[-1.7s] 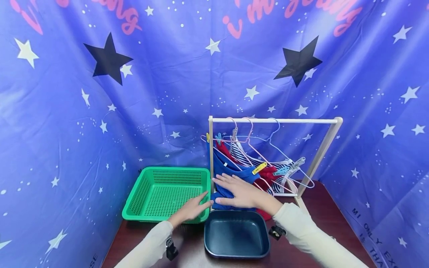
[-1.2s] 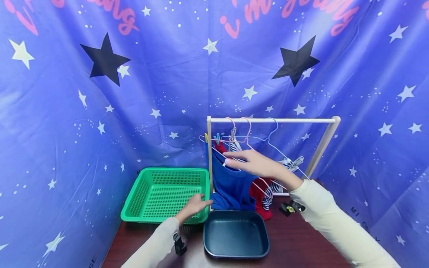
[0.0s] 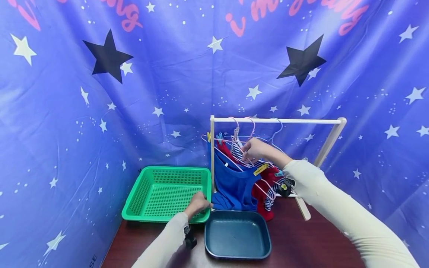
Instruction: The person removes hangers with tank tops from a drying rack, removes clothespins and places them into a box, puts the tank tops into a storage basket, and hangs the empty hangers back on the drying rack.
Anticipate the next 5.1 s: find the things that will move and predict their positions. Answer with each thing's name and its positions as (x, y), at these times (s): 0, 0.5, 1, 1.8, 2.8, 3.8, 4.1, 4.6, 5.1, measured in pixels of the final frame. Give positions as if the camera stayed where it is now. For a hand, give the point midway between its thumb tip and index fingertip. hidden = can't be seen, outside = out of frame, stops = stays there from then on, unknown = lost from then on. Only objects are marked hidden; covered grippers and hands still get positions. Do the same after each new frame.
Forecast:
pink wire hanger: (237, 144) (238, 144) (241, 142) (255, 144) (274, 152) (257, 162) (253, 165) (250, 166) (247, 163)
blue tank top: (235, 185) (235, 185) (236, 183) (241, 185) (249, 189) (243, 197) stops
yellow clothespin: (209, 137) (210, 137) (210, 136) (220, 133) (231, 145) (215, 167) (213, 169) (210, 170) (209, 168)
yellow clothespin: (261, 169) (262, 168) (268, 166) (281, 172) hidden hidden hidden hidden hidden
right hand: (247, 157) (250, 156) (255, 154) (268, 156) (293, 166) (281, 173) (275, 175) (271, 177) (267, 173)

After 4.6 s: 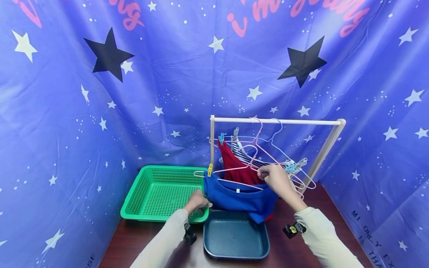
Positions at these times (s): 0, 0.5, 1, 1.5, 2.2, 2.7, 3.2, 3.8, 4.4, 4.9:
left hand: (214, 205) (214, 206) (212, 204) (210, 172) (213, 168) stops
right hand: (270, 177) (267, 173) (267, 173) (266, 173) (263, 172) (260, 173) stops

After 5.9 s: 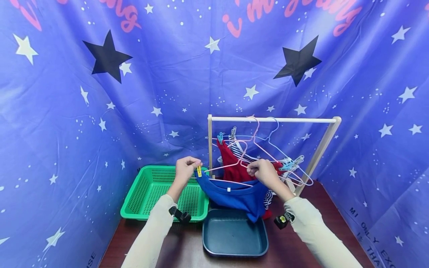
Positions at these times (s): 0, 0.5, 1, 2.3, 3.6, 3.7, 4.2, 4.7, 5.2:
pink wire hanger: (239, 163) (239, 163) (239, 163) (238, 162) (233, 158) (233, 158) (231, 159) (230, 160) (227, 158)
yellow clothespin: (199, 171) (199, 171) (200, 170) (207, 173) (240, 211) (242, 214) (244, 222) (243, 228) (243, 231)
left hand: (207, 163) (205, 162) (207, 160) (215, 165) (252, 215) (253, 218) (254, 227) (253, 234) (251, 238)
right hand: (257, 172) (256, 172) (256, 173) (255, 171) (252, 165) (252, 166) (250, 166) (248, 167) (245, 166)

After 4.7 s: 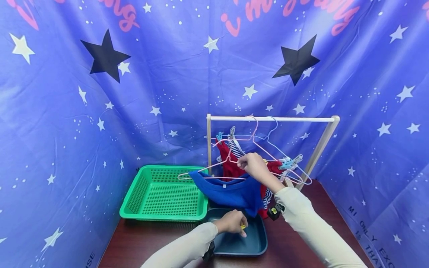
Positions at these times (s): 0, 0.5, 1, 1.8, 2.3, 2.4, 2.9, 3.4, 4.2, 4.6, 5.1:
pink wire hanger: (229, 159) (226, 158) (224, 155) (221, 163) (218, 164) (218, 164) (214, 165) (212, 167) (210, 170) stops
blue tank top: (229, 193) (227, 192) (226, 189) (223, 192) (222, 193) (222, 193) (220, 194) (218, 193) (205, 184) stops
yellow clothespin: (243, 227) (242, 230) (243, 232) (243, 233) hidden hidden hidden (236, 233) stops
yellow clothespin: (265, 162) (263, 162) (262, 159) (250, 187) (247, 189) (246, 190) (242, 193) (240, 194) stops
left hand: (252, 233) (250, 237) (250, 240) (250, 241) (248, 241) (248, 241) (248, 239) (244, 224) (249, 194) (250, 195) (247, 198)
right hand: (247, 167) (244, 165) (242, 162) (235, 177) (232, 178) (232, 179) (228, 181) (227, 182) stops

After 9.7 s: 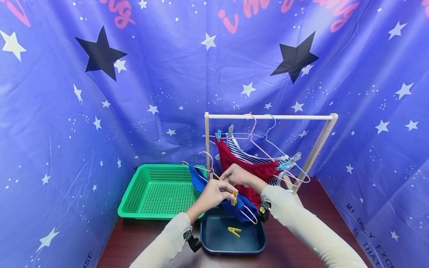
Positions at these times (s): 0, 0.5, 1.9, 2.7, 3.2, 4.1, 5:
blue tank top: (200, 182) (200, 183) (225, 190) (224, 196) stops
yellow clothespin: (234, 199) (233, 199) (229, 206) (233, 226) (234, 232) (238, 232) (239, 232)
left hand: (242, 194) (241, 195) (239, 211) (239, 233) (237, 241) (241, 238) (237, 239)
right hand: (231, 184) (229, 185) (234, 172) stops

